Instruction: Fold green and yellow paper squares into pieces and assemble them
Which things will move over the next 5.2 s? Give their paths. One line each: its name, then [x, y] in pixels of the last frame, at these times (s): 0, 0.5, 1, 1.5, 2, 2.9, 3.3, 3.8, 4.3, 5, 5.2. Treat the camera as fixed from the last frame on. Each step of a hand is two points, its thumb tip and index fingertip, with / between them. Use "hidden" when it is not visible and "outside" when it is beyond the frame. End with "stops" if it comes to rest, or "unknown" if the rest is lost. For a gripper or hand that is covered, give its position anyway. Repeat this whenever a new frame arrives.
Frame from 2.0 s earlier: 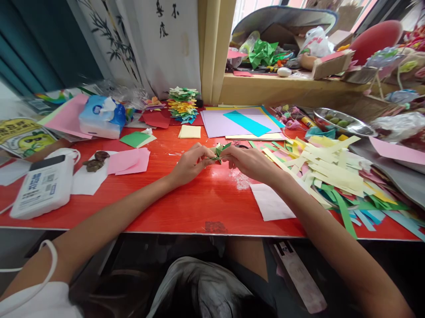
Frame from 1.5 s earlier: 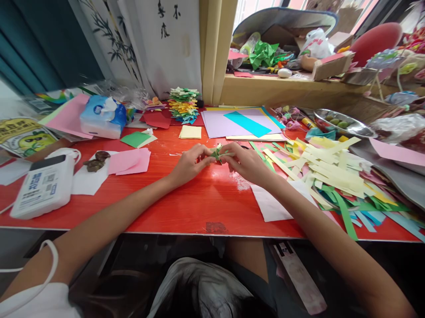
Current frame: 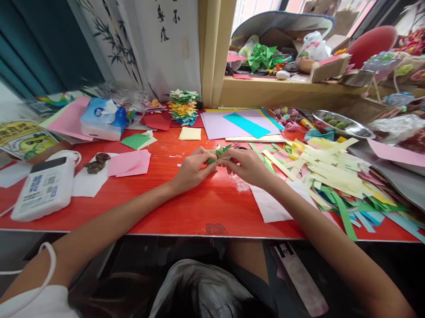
left hand: [218, 166]/[217, 162] [214, 160]/[220, 149] [212, 160]/[216, 146] [211, 157]/[215, 145] [213, 161]/[218, 149] [213, 161]/[219, 154] [215, 162]/[218, 160] [214, 162]/[215, 161] [214, 162]/[216, 163] [212, 163]/[210, 167] [210, 163]/[209, 166]
right hand: [223, 161]/[221, 165] [232, 153]/[218, 154] [232, 156]/[219, 156] [231, 156]/[219, 156] [231, 157]/[218, 157] [233, 153]/[218, 153] [231, 156]/[217, 157] [224, 160]/[214, 159] [219, 163]/[213, 163] [220, 163]/[215, 169] [219, 166]/[215, 170]

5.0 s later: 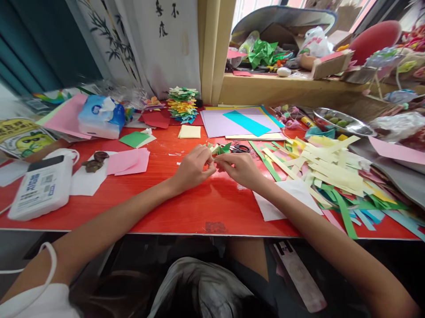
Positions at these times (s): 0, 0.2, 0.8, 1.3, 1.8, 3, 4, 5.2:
folded green and yellow paper piece with green tips: [213, 161] [214, 160] [210, 163] [202, 168] [202, 169] [203, 144] [207, 162] [210, 157]
folded green and yellow paper piece with yellow tips: [218, 163] [220, 162] [220, 154] [227, 169] [226, 172] [229, 153] [226, 159] [221, 153]
left hand: [212, 161]/[210, 166] [210, 161]/[209, 164] [206, 164]/[213, 159] [203, 154]/[208, 151] [205, 165]/[200, 159] [206, 148]/[202, 137] [210, 154]/[214, 148] [213, 156]/[212, 152]
right hand: [221, 161]/[215, 167] [220, 165]/[215, 168] [227, 149]/[224, 155] [220, 165]/[217, 172] [217, 169]/[216, 174] [229, 147]/[220, 151] [223, 157]/[216, 157] [226, 150]/[223, 154]

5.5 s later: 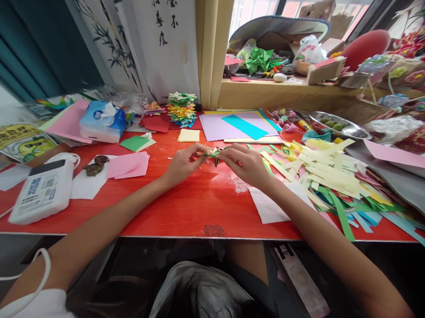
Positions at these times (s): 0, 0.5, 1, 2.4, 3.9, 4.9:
left hand: [210, 157]/[210, 155] [210, 160]/[211, 156] [209, 161]/[211, 157] [207, 163]/[209, 157] stops

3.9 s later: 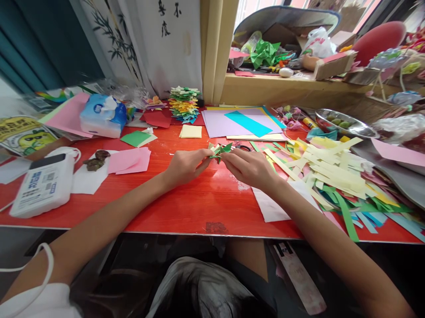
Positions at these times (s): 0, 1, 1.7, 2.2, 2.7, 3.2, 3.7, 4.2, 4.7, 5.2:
folded green and yellow paper piece with green tips: [214, 155] [215, 155] [215, 155] [215, 156] [216, 157] [215, 156] [213, 169] [214, 178] stops
left hand: [210, 160]/[214, 155] [209, 162]/[215, 156] [210, 162]/[216, 155] [209, 162]/[215, 156] [209, 162]/[215, 157] [209, 162]/[216, 157] [216, 174]/[217, 166] [215, 162]/[217, 163] [214, 162]/[215, 166] [214, 186]/[221, 176]
right hand: [227, 159]/[226, 161] [231, 160]/[225, 160] [231, 159]/[222, 157] [232, 159]/[221, 158] [232, 159]/[221, 158] [230, 160]/[221, 158] [225, 156]/[224, 157] [221, 161]/[220, 164] [221, 162]/[217, 166] [232, 146]/[229, 148]

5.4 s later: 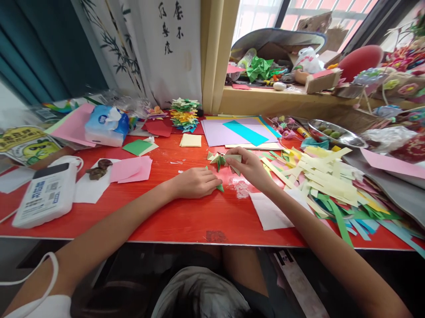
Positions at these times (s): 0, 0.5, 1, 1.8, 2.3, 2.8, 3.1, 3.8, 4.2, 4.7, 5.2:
folded green and yellow paper piece with green tips: [218, 185] [212, 160] [215, 160] [217, 162] [217, 162] [217, 163] [217, 164] [215, 161] [213, 167] [212, 169] [213, 171]
folded green and yellow paper piece with yellow tips: [221, 162] [224, 159] [226, 161] [223, 163] [223, 164] [223, 164] [223, 165] [224, 164] [231, 166] [226, 174] [225, 166]
left hand: [215, 188]/[220, 185] [212, 164]/[213, 159] [212, 164]/[211, 159] [213, 168]/[213, 162] [212, 169]/[215, 163] [212, 170]/[218, 165] [212, 171]/[219, 165] [213, 168]/[213, 163] [216, 164]/[212, 161] [216, 167]/[214, 163] [218, 169]/[216, 164]
right hand: [229, 158]/[228, 159] [229, 161]/[226, 160] [230, 165]/[226, 163] [232, 168]/[225, 167] [236, 169]/[222, 166] [231, 170]/[222, 167] [230, 171]/[221, 167] [230, 168]/[221, 158] [230, 172]/[221, 153] [224, 183]/[216, 170] [228, 163]/[223, 164]

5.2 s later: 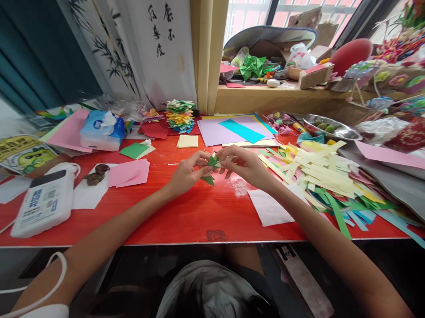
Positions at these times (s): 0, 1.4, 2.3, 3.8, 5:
left hand: [214, 168]/[213, 164] [209, 167]/[209, 161] [208, 167]/[208, 160] stops
right hand: [224, 162]/[220, 163] [227, 163]/[225, 145] [226, 166]/[222, 164] [225, 169]/[218, 163] [222, 169]/[218, 167]

